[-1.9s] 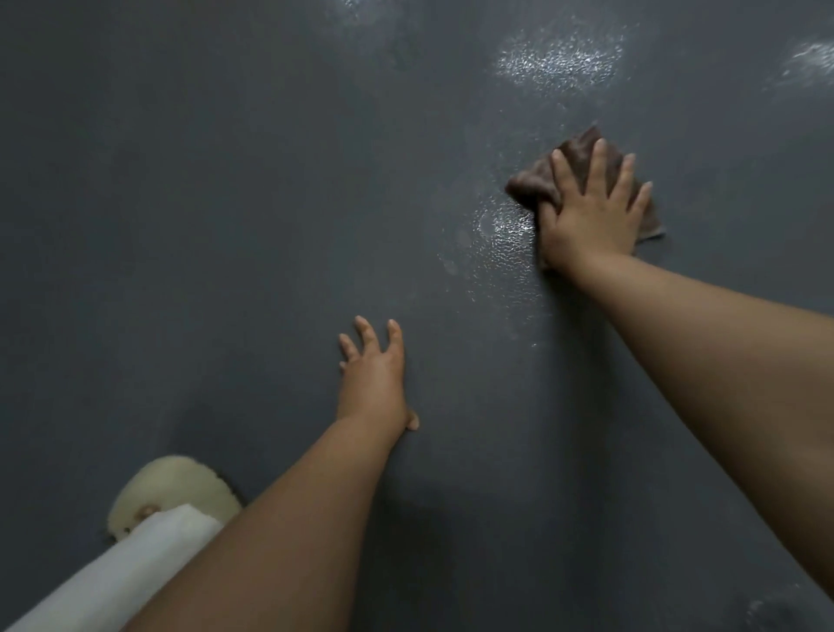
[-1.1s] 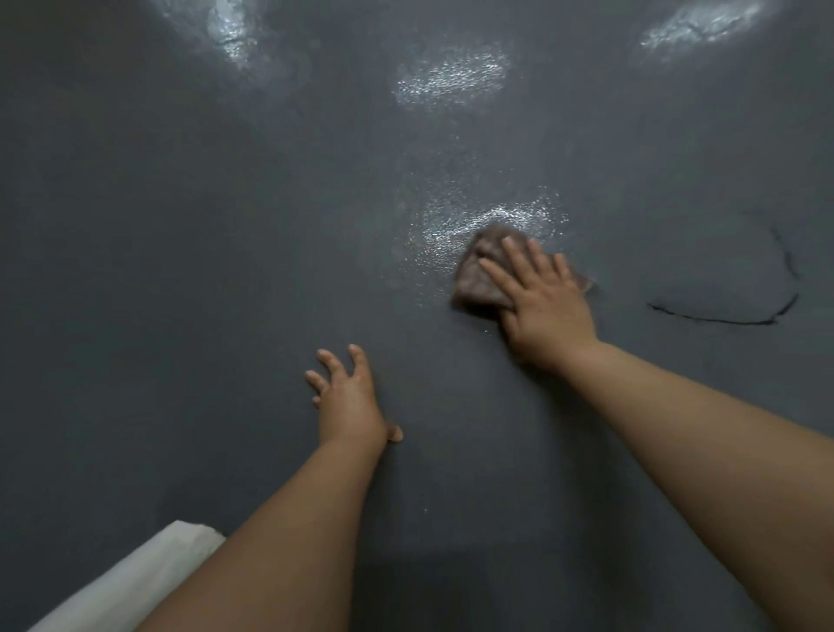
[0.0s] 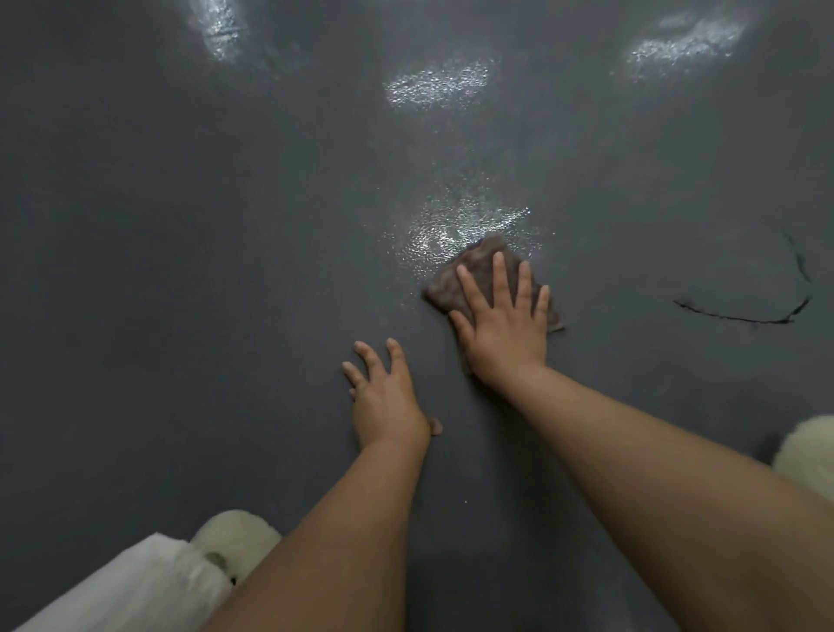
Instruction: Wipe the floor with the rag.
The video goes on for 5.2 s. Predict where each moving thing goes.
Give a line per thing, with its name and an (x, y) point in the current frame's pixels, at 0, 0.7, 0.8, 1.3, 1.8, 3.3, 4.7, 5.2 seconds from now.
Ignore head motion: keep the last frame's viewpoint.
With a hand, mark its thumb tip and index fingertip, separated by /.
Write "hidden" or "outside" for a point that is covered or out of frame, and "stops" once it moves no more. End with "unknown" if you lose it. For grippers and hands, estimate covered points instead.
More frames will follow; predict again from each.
brown rag: (494, 297) (432, 317) (435, 353) (396, 313) (430, 196) (278, 421) (192, 350) (264, 373)
left hand: (438, 422)/(385, 332) (397, 418)/(372, 347) (358, 414)/(348, 347) (352, 437)/(291, 349) (351, 434)/(292, 349) (208, 490)/(177, 450) (213, 419)/(235, 383) (297, 344)/(239, 326)
right hand: (452, 306)/(463, 260) (396, 350)/(394, 302) (400, 397)/(399, 350) (356, 345)/(352, 298) (400, 214)/(405, 173) (262, 486)/(259, 445) (285, 307)/(245, 289) (319, 304)/(303, 266)

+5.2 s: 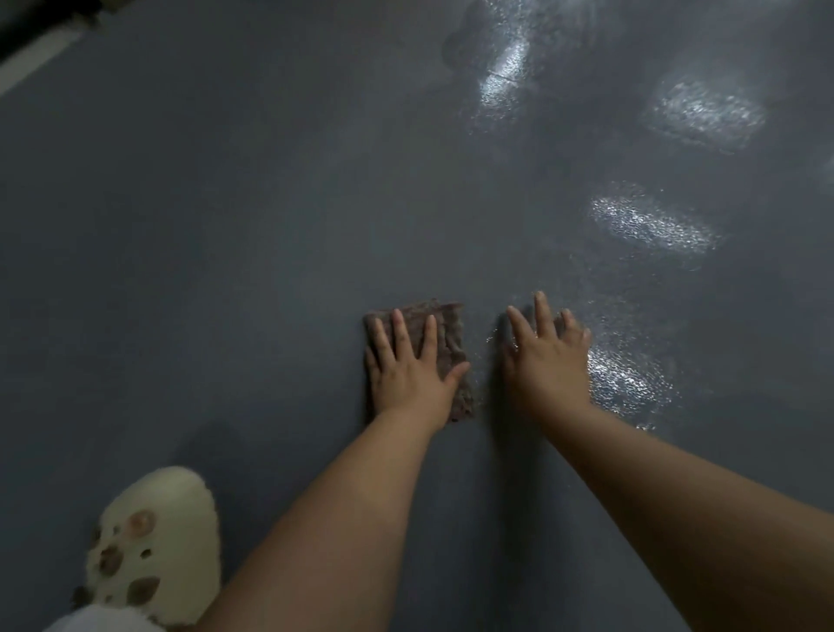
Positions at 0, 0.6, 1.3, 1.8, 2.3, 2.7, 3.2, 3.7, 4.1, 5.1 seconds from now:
brown rag: (418, 358) (456, 336) (427, 320) (295, 300) (409, 389) (272, 354) (440, 456) (388, 319) (522, 379) (590, 326)
left hand: (462, 356)/(428, 309) (498, 347)/(501, 297) (469, 325)/(454, 276) (322, 295)/(289, 265) (447, 410)/(426, 377) (294, 348)/(256, 322) (473, 504)/(470, 439) (429, 321)/(402, 279) (503, 373)/(515, 353) (495, 445)/(471, 337)
right hand: (506, 339)/(512, 300) (517, 328)/(523, 297) (473, 342)/(490, 301) (474, 343)/(491, 302) (474, 344)/(491, 305) (474, 344)/(491, 304) (493, 347)/(505, 312) (562, 359)/(570, 335) (527, 383)/(533, 359) (564, 295)/(580, 261)

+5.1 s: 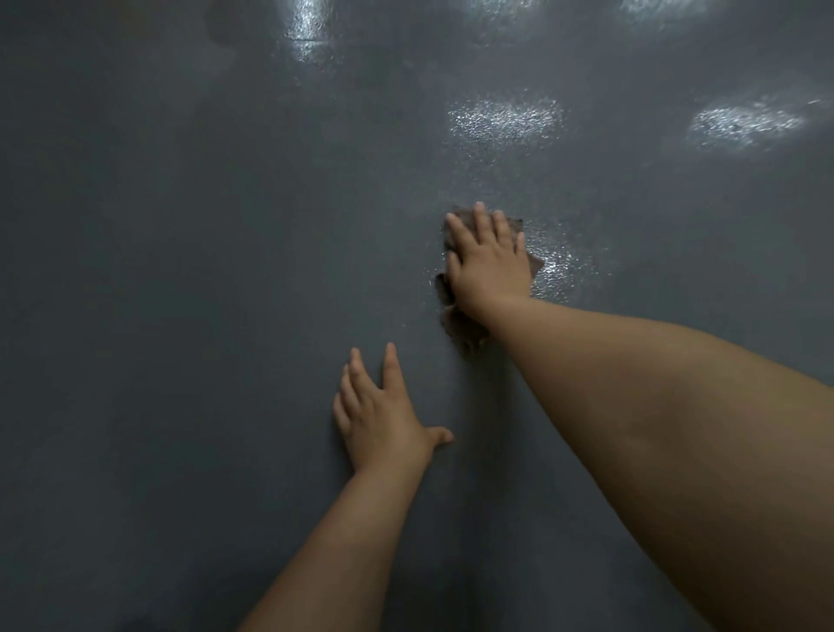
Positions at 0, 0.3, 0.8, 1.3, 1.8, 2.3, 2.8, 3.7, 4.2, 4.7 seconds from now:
brown rag: (485, 267) (605, 296) (462, 275) (565, 285) (669, 345) (493, 397) (695, 414) (478, 375) (295, 468) (271, 412)
left hand: (451, 421)/(383, 334) (461, 454)/(406, 351) (460, 457)/(409, 353) (458, 455)/(405, 351) (460, 457)/(407, 351) (454, 470)/(408, 356) (429, 543)/(380, 437) outside/(304, 521) (369, 621)/(285, 535) outside/(186, 620)
right hand: (451, 250)/(450, 210) (585, 269)/(604, 232) (415, 275)/(425, 224) (534, 278)/(541, 234) (637, 322)/(673, 292) (481, 428)/(463, 390) (658, 402)/(688, 365) (446, 379)/(448, 334) (283, 497)/(248, 462) (229, 433)/(222, 389)

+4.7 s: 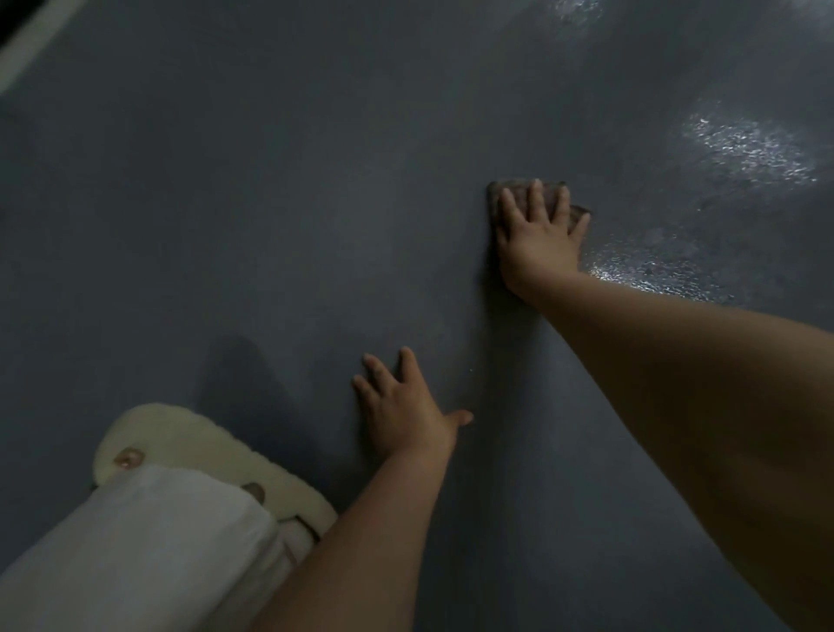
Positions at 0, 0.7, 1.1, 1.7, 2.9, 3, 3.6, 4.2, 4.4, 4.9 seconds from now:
brown rag: (534, 224) (420, 365) (689, 251) (612, 402) (566, 309) (616, 266) outside (625, 440) (801, 340) (701, 453)
left hand: (469, 405)/(397, 338) (387, 400)/(347, 361) (563, 441)/(516, 359) (563, 477)/(516, 368) stops
right hand: (498, 220)/(504, 185) (416, 402)/(387, 373) (666, 248)/(667, 209) (589, 433)/(560, 396) (566, 318)/(534, 281) (611, 262)/(588, 221) outside (652, 481)/(602, 437) (801, 339)/(776, 292) (684, 474)/(654, 418)

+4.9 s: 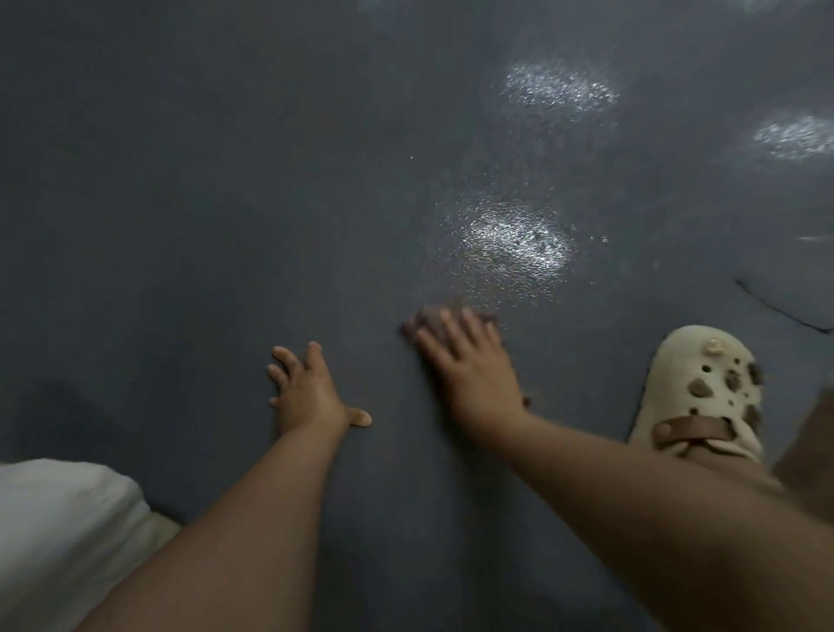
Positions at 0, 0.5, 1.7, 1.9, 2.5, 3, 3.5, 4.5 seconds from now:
brown rag: (459, 352) (578, 299) (649, 347) (614, 323) (602, 352) (601, 325) (698, 437) (700, 281)
left hand: (369, 417)/(307, 341) (445, 428)/(423, 346) (652, 369)/(631, 287) (625, 323)/(613, 258) (634, 350)/(599, 298) (622, 318)/(611, 264) (727, 457)/(705, 413) (719, 294)/(722, 251)
right hand: (447, 373)/(426, 338) (562, 308)/(544, 264) (762, 424)/(748, 381) (752, 400)/(733, 373) (728, 369)/(717, 334) (768, 372)/(753, 345) (785, 364)/(757, 350) (804, 327)/(805, 313)

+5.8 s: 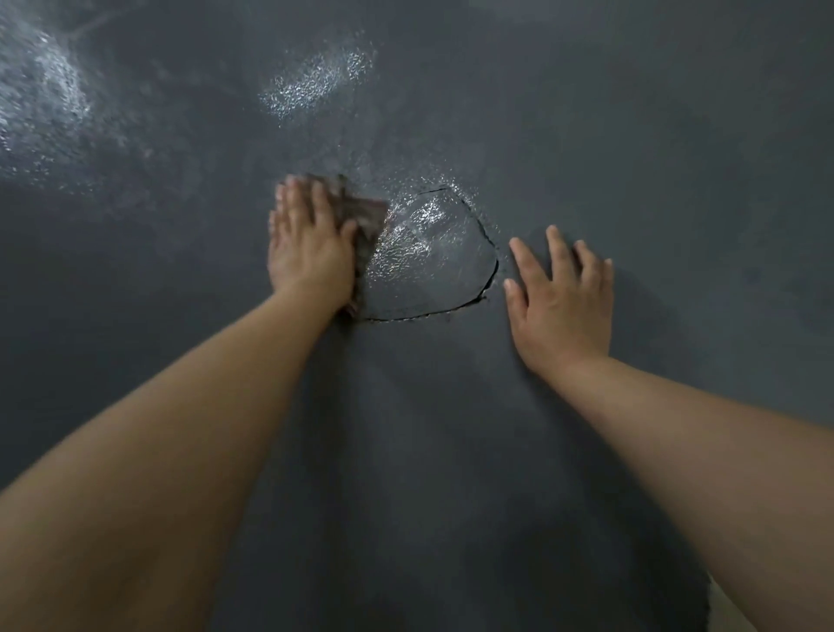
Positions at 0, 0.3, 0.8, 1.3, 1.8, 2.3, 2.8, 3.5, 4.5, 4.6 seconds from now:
brown rag: (336, 237) (332, 184) (501, 293) (506, 313) (677, 311) (685, 338) (758, 278) (741, 341) (590, 382) (527, 429)
left hand: (344, 218)/(306, 175) (356, 158)/(317, 117) (533, 299)/(529, 237) (409, 324)/(409, 260) (583, 390)/(562, 303) (594, 415)/(596, 317) (592, 426)/(590, 319) (591, 425)/(590, 318) (385, 509)/(366, 428) (383, 533)/(359, 453)
right hand: (511, 278)/(519, 242) (520, 274)/(526, 242) (571, 267)/(569, 245) (418, 321)/(450, 257) (659, 277)/(711, 232) (630, 315)/(677, 272) (750, 250)/(792, 211) (705, 316)/(747, 274) (521, 391)/(541, 324) (467, 475)/(459, 401)

